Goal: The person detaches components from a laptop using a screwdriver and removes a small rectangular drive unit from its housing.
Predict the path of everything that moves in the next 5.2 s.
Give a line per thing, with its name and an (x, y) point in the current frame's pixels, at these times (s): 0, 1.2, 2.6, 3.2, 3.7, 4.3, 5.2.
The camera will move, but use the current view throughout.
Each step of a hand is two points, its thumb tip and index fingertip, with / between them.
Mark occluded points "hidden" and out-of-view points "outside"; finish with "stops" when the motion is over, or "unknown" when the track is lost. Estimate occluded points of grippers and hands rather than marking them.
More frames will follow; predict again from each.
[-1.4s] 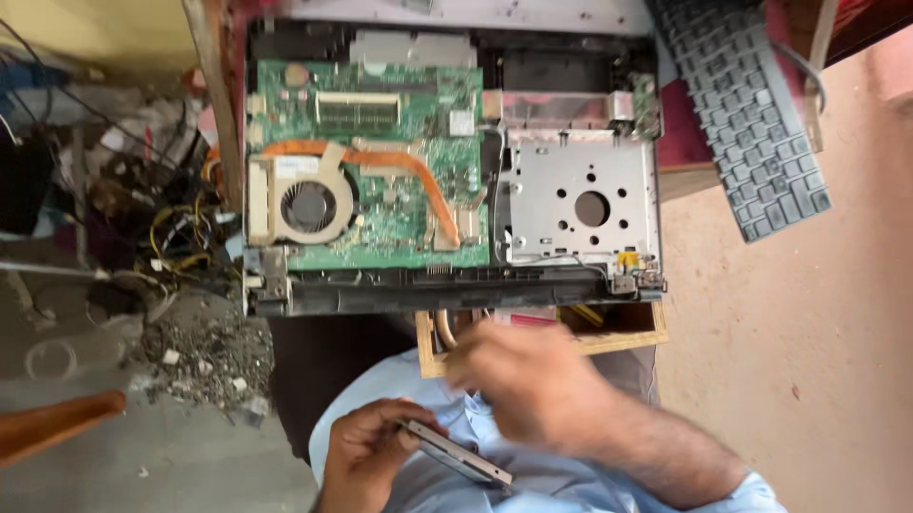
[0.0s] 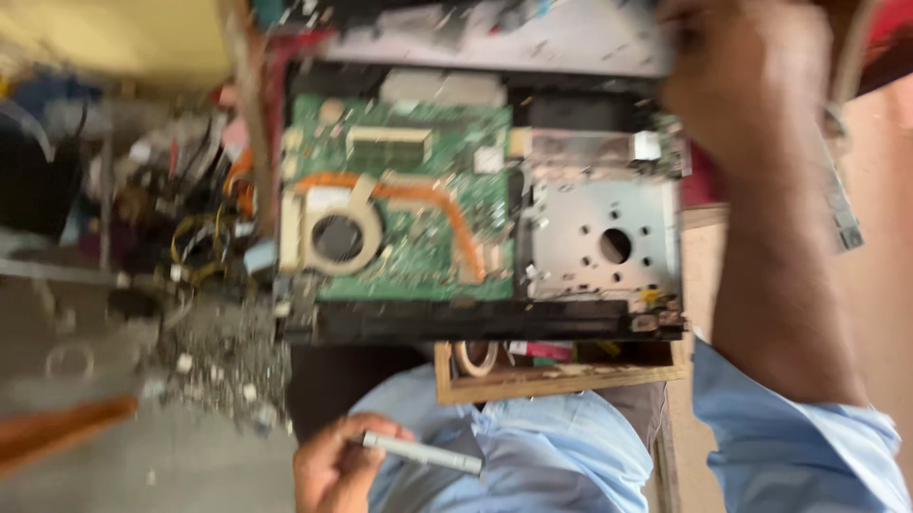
black SSD drive with white label and metal bracket: (417, 452) (445, 442) (427, 427) (423, 419) (380, 419) (378, 399) (394, 451)
black-handled screwdriver: hidden (485, 442) (459, 431) (499, 439) (466, 410) (463, 405) (464, 456)
left hand: (382, 446)/(386, 427) (436, 442)/(431, 429) (418, 424)/(417, 408) (401, 415)/(402, 403) (334, 412)/(340, 372) (391, 435)/(379, 401) (380, 473)/(377, 449)
right hand: (681, 71)/(667, 37) (457, 428)/(438, 432) (450, 405)/(423, 404) (470, 412)/(460, 417) (434, 420)/(428, 416) (425, 408)/(426, 405) (449, 435)/(426, 443)

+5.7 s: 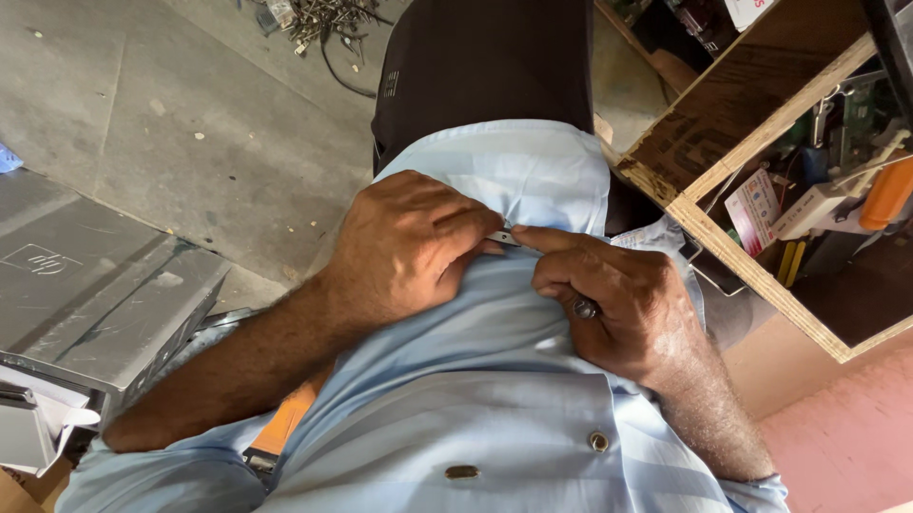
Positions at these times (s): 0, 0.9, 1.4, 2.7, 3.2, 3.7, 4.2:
black SSD drive with white label and metal bracket: (501, 238) (497, 208) (485, 201) (468, 189) (474, 202) (468, 204) (465, 200)
black-handled screwdriver: (586, 308) (596, 265) (588, 241) (643, 283) (575, 230) (565, 229) hidden
left hand: (486, 243)/(493, 228) (465, 214)/(491, 194) (479, 202)/(482, 186) (456, 161)/(459, 146) (461, 173)/(464, 152) (453, 176)/(456, 153) (451, 174)/(454, 152)
right hand: (566, 282)/(557, 277) (559, 243)/(563, 240) (540, 234)/(543, 233) (591, 291)/(586, 279) (536, 206)/(520, 201) (526, 201)/(512, 191) (521, 273)/(507, 265)

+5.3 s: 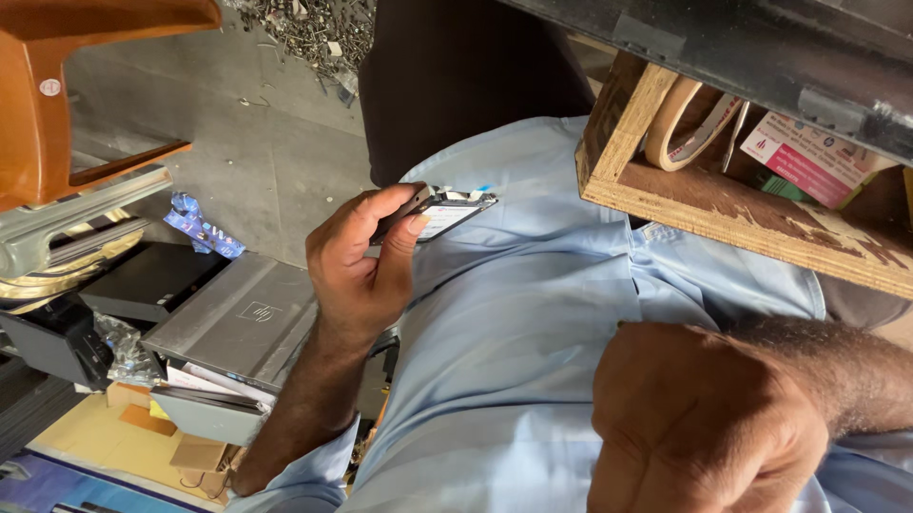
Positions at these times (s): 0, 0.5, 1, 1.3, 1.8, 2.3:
black SSD drive with white label and metal bracket: (442, 215) (429, 204) (419, 200) (410, 198) (408, 186) (418, 185)
left hand: (420, 208)/(411, 187) (404, 189)/(399, 165) (397, 178)/(393, 151) (396, 177)/(389, 147) (385, 156)/(393, 145) (379, 131)/(394, 150)
right hand: outside outside outside outside (559, 438)/(504, 445) (550, 419)/(495, 419)

